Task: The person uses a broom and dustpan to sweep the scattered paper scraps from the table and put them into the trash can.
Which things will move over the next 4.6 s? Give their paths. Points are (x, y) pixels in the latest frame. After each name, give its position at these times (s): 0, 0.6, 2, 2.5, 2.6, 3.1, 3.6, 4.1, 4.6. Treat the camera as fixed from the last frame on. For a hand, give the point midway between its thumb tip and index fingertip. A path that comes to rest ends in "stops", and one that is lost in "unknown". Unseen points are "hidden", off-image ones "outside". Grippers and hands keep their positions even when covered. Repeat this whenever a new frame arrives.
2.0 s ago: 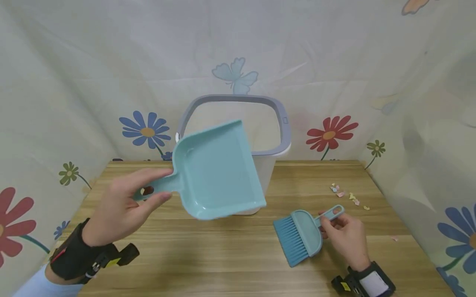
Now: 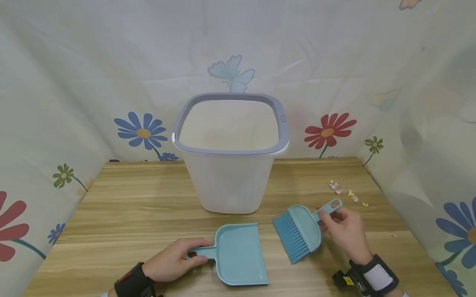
small blue hand broom: (301, 231) (333, 176) (294, 226) (296, 210) (304, 208) (311, 220) (279, 230) (268, 221) (277, 226)
pink and blue paper scraps: (335, 187) (335, 187) (335, 187) (335, 187) (335, 187) (335, 187) (285, 217) (227, 251) (226, 252)
right hand: (320, 207) (340, 173) (293, 239) (308, 206) (315, 200) (316, 209) (277, 218) (277, 206) (278, 211)

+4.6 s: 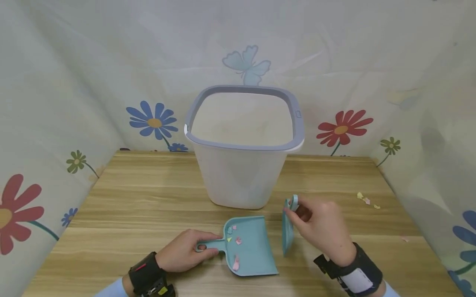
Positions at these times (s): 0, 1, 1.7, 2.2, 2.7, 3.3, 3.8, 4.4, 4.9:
light blue dustpan: (248, 246) (246, 246) (243, 244) (232, 241) (221, 229) (222, 167) (228, 106) (231, 89) (242, 101)
small blue hand broom: (288, 223) (266, 231) (276, 229) (298, 238) (308, 241) (304, 244) (301, 245) stops
pink and blue paper scraps: (235, 246) (235, 246) (232, 243) (219, 239) (203, 227) (200, 189) (215, 131) (224, 116) hidden
left hand: (227, 242) (226, 242) (223, 239) (206, 234) (185, 222) (178, 168) (194, 119) (204, 105) (216, 114)
right hand: (289, 209) (277, 212) (287, 209) (314, 216) (326, 221) (325, 221) (322, 222) stops

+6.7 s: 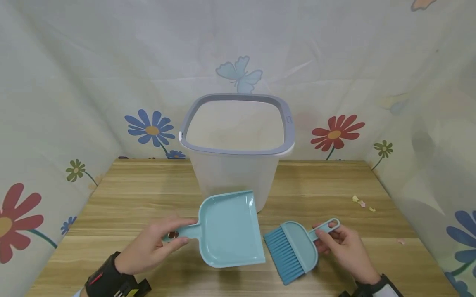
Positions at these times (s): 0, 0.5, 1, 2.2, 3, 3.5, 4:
light blue dustpan: (229, 229) (236, 248) (236, 251) (235, 253) (236, 249) stops
small blue hand broom: (296, 249) (320, 241) (407, 233) (358, 184) (293, 227) (303, 214) (288, 216)
yellow and pink paper scraps: (361, 203) (361, 203) (361, 203) (361, 203) (361, 203) (361, 203) (282, 229)
left hand: (199, 228) (212, 241) stops
right hand: (317, 227) (341, 221) (429, 218) (359, 183) (287, 237) (312, 204) (292, 213)

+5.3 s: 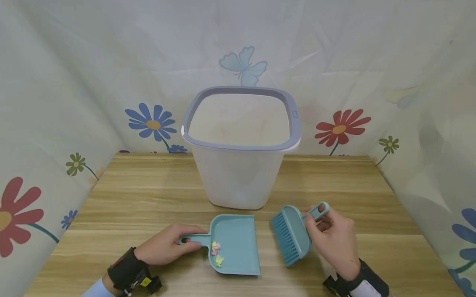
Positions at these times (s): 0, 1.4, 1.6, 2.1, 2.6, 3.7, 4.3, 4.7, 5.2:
light blue dustpan: (232, 244) (219, 176) (220, 143) (221, 108) (225, 94) (236, 109) (210, 96) (217, 176) (226, 241)
small blue hand broom: (294, 233) (307, 236) (306, 237) (306, 236) (306, 237) (304, 237) (305, 238) (303, 236) (302, 235)
yellow and pink paper scraps: (217, 253) (194, 193) (199, 166) (206, 132) (219, 124) hidden hidden hidden hidden
left hand: (211, 235) (173, 174) (177, 150) (186, 122) (197, 109) (213, 119) (179, 125) (176, 187) (194, 238)
right hand: (309, 210) (329, 214) (328, 214) (328, 215) (328, 216) (327, 217) (328, 218) (326, 215) (324, 213)

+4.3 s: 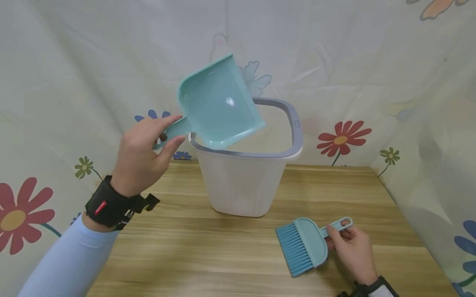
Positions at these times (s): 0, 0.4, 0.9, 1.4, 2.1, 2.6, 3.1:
light blue dustpan: (219, 104) (223, 178) (229, 242) (228, 254) (228, 244) (227, 245) (175, 237)
small blue hand broom: (306, 244) (305, 242) (303, 241) (279, 237) (232, 246) (230, 245) (177, 233)
left hand: (189, 129) (184, 187) (199, 238) (207, 253) (212, 265) (206, 262) (153, 245)
right hand: (329, 225) (327, 221) (325, 220) (283, 228) (211, 266) (205, 264) (272, 227)

